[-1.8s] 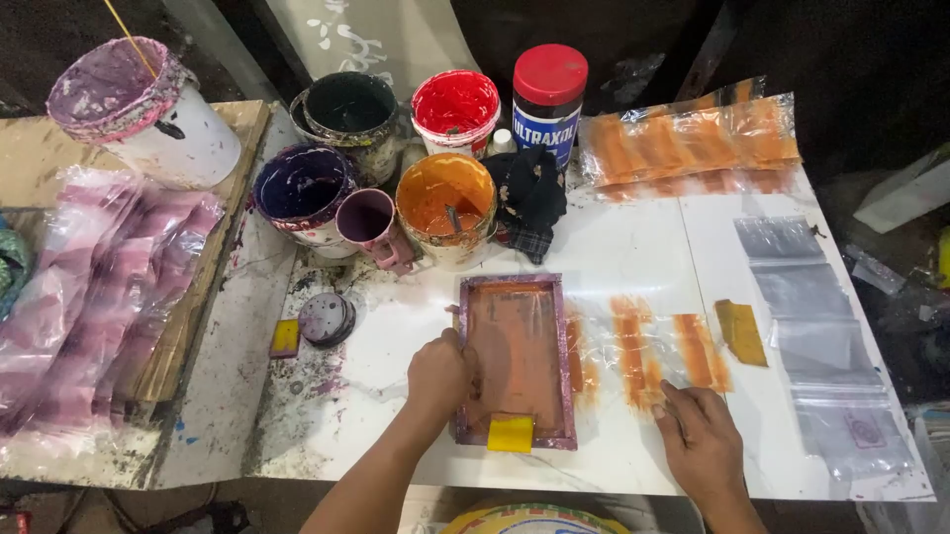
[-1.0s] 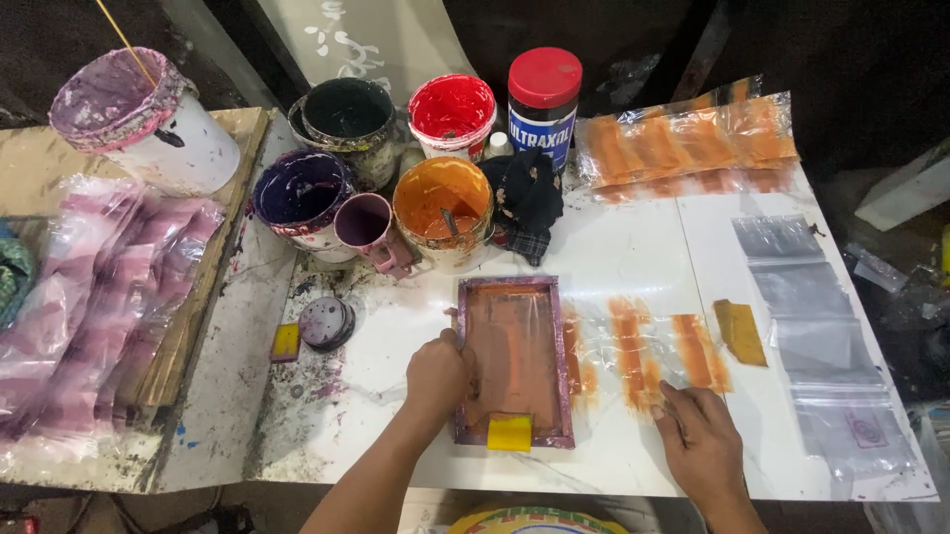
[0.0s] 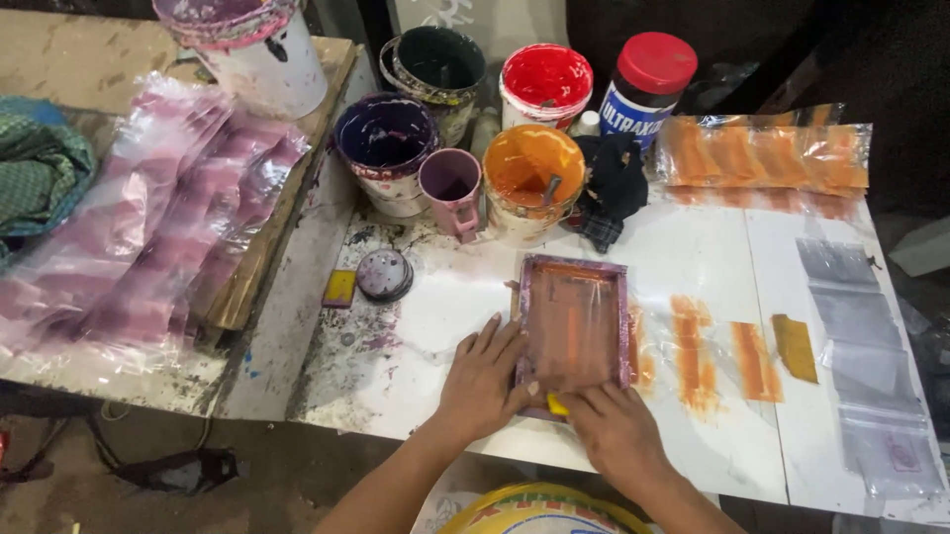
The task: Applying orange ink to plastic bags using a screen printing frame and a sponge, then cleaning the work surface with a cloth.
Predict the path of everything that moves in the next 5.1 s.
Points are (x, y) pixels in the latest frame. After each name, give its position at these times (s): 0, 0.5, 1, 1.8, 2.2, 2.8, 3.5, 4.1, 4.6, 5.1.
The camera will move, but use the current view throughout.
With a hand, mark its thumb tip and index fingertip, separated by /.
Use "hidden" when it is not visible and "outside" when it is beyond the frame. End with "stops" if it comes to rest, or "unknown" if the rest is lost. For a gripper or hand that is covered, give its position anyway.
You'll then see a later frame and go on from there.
small yellow sponge squeegee: (560, 403) (561, 389) (579, 331) (576, 286) (567, 285) (561, 379) (572, 293) (538, 353) (564, 402) (572, 293)
left hand: (536, 382)/(526, 339) (549, 422)/(525, 338) (546, 419)/(524, 338) (556, 419)/(526, 343) (551, 417)/(527, 328) (551, 417)/(529, 329) (554, 420)/(526, 326) (551, 416)/(524, 315) (555, 420)/(527, 320) (553, 418)/(529, 326)
right hand: (571, 415)/(560, 396) (572, 392)/(561, 386) (588, 331)/(592, 330) (583, 293)/(586, 297) (576, 287)/(576, 290) (568, 393)/(565, 382) (578, 305)/(582, 298) (543, 367)/(551, 358) (569, 396)/(573, 398) (579, 304)/(583, 299)

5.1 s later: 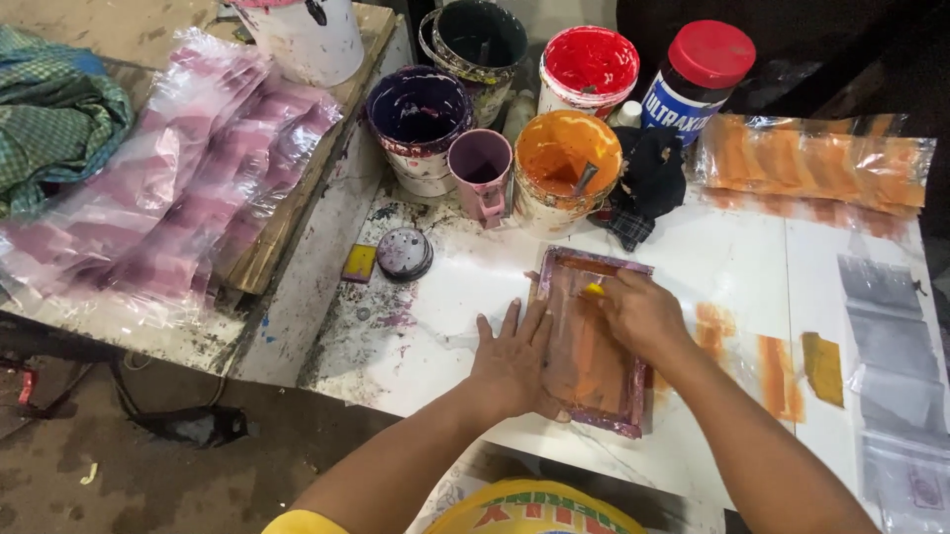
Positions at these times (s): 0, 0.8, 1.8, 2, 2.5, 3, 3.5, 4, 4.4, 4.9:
small yellow sponge squeegee: (595, 291) (578, 354) (595, 289) (595, 272) (580, 379) (597, 301) (587, 292) (595, 281) (597, 324) (594, 357)
right hand: (601, 302)/(606, 298) (587, 371)/(586, 369) (599, 301)/(606, 297) (604, 278)/(603, 275) (593, 389)/(593, 389) (602, 313)/(603, 300) (597, 301)/(589, 294) (605, 284)/(608, 288) (604, 328)/(605, 323) (602, 369)/(599, 354)

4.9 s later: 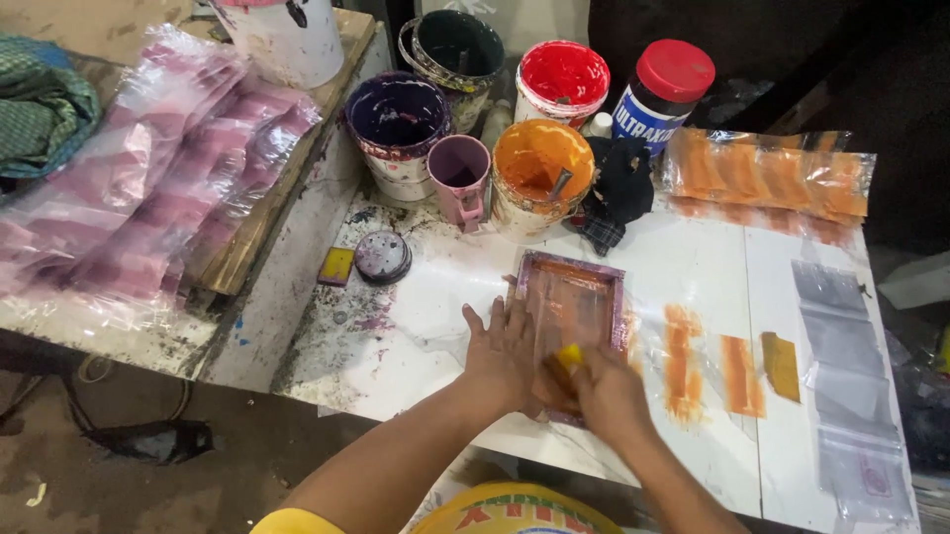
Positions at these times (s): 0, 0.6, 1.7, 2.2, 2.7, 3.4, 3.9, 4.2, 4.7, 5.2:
small yellow sponge squeegee: (568, 357) (565, 292) (548, 378) (567, 303) (567, 269) (550, 386) (569, 273) (544, 277) (539, 395) (568, 305)
right hand: (576, 368)/(573, 355) (574, 303)/(576, 296) (591, 388)/(548, 371) (573, 317)/(574, 307) (577, 272)/(576, 270) (561, 391)/(564, 406) (575, 283)/(576, 274) (549, 282)/(551, 281) (549, 394)/(542, 394) (576, 319)/(575, 305)

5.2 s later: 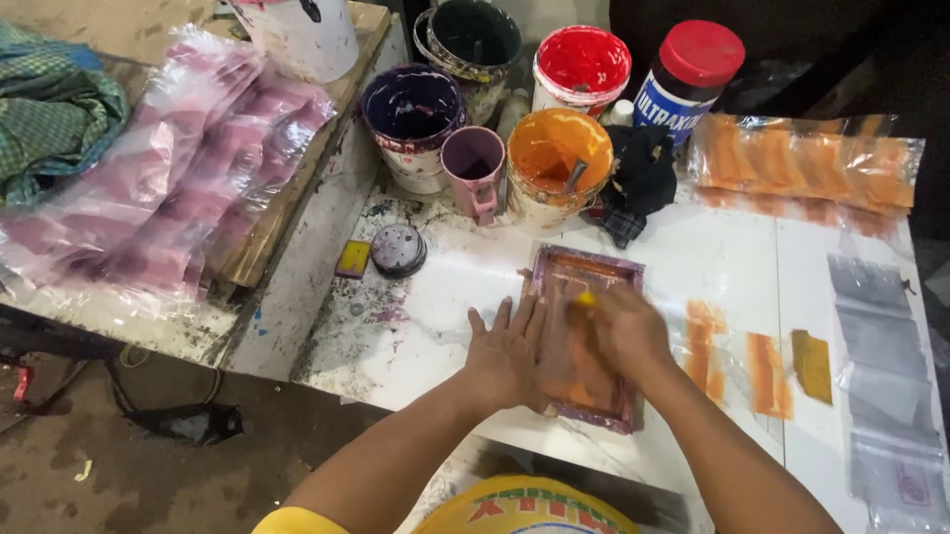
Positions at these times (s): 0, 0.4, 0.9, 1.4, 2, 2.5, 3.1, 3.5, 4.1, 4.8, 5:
small yellow sponge squeegee: (585, 300) (593, 263) (572, 344) (573, 368) (584, 287) (582, 274) (565, 371) (580, 303) (589, 267) (550, 303) (546, 355)
right hand: (593, 314)/(592, 300) (606, 268)/(602, 266) (579, 355)/(582, 355) (579, 374)/(578, 366) (591, 299)/(593, 291) (590, 280)/(590, 277) (567, 382)/(572, 378) (592, 307)/(582, 296) (599, 273)/(606, 281) (553, 303)/(565, 311) (552, 383)/(565, 367)

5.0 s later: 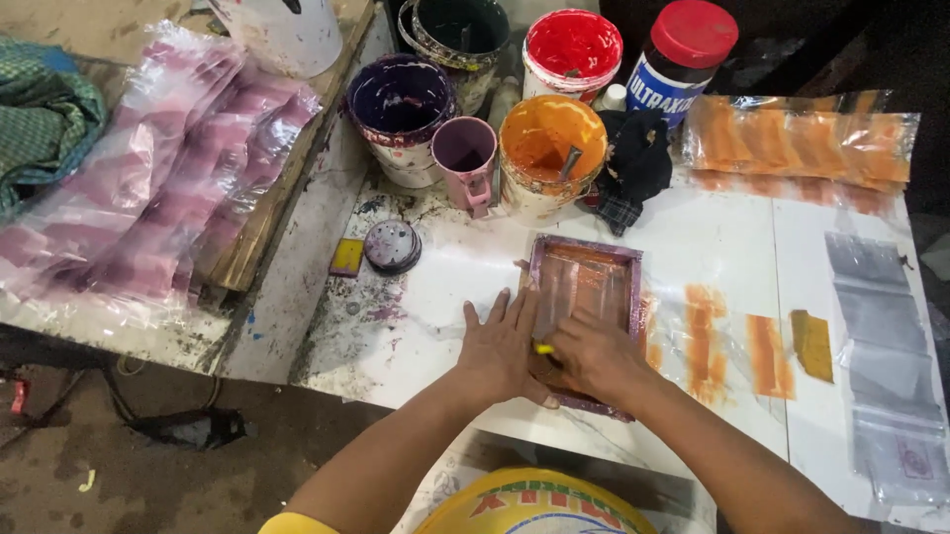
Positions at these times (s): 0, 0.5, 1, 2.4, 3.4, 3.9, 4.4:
small yellow sponge squeegee: (545, 349) (563, 384) (606, 322) (567, 353) (578, 281) (587, 289) (589, 319)
right hand: (552, 375)/(564, 359) (567, 384)/(581, 382) (618, 320)/(617, 322) (579, 360)/(577, 359) (585, 291)/(589, 286) (598, 296)/(600, 294) (603, 325)/(604, 329)

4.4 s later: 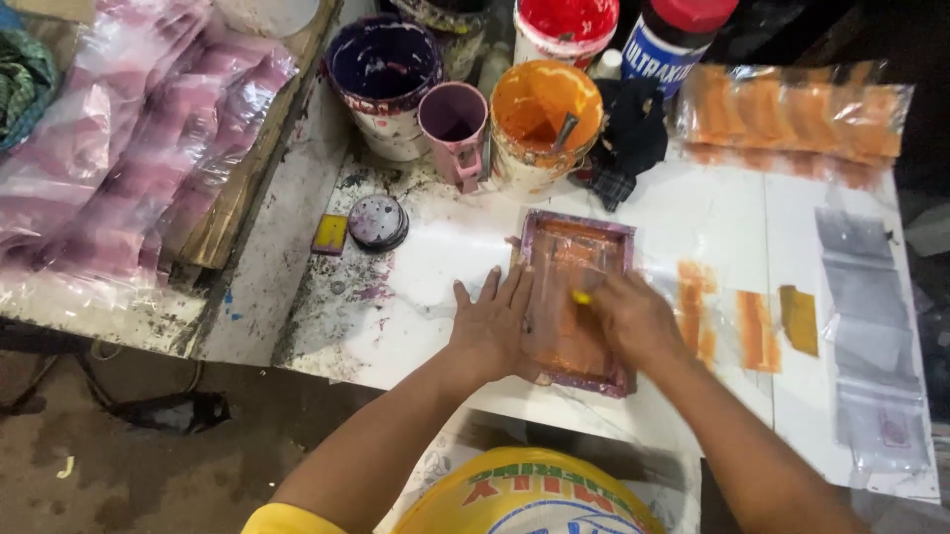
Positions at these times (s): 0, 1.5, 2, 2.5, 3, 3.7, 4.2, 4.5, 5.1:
small yellow sponge squeegee: (582, 297) (574, 320) (565, 291) (574, 312) (548, 329) (589, 268) (572, 329) (547, 353) (589, 227)
right hand: (596, 302)/(596, 306) (581, 337)/(569, 328) (581, 299)/(577, 296) (584, 323)/(578, 303) (539, 362)/(551, 331) (595, 279)/(594, 270) (582, 336)/(579, 335) (557, 365)/(556, 361) (592, 241)/(592, 234)

